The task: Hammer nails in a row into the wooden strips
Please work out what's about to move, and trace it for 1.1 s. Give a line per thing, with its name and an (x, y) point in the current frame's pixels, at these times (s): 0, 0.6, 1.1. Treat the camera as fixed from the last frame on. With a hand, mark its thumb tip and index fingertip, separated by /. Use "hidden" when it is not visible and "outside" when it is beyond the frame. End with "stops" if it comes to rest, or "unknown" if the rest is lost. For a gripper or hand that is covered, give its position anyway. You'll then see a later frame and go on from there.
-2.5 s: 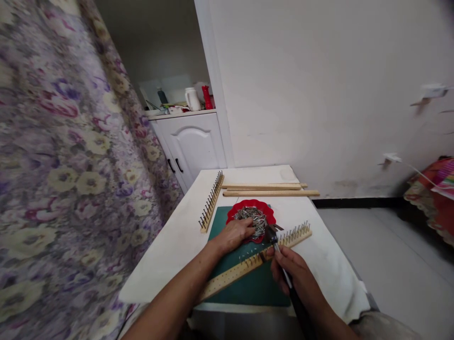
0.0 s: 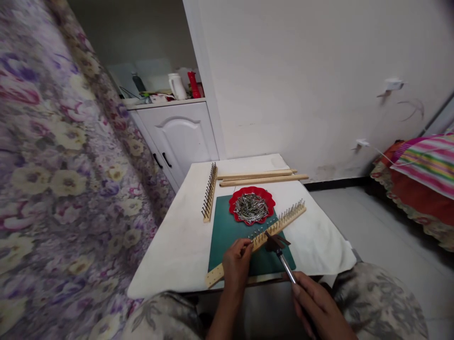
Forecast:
claw hammer: (289, 273) (271, 264) (270, 264)
right hand: (291, 283)/(282, 285) (273, 271)/(264, 259) (272, 271)/(264, 261)

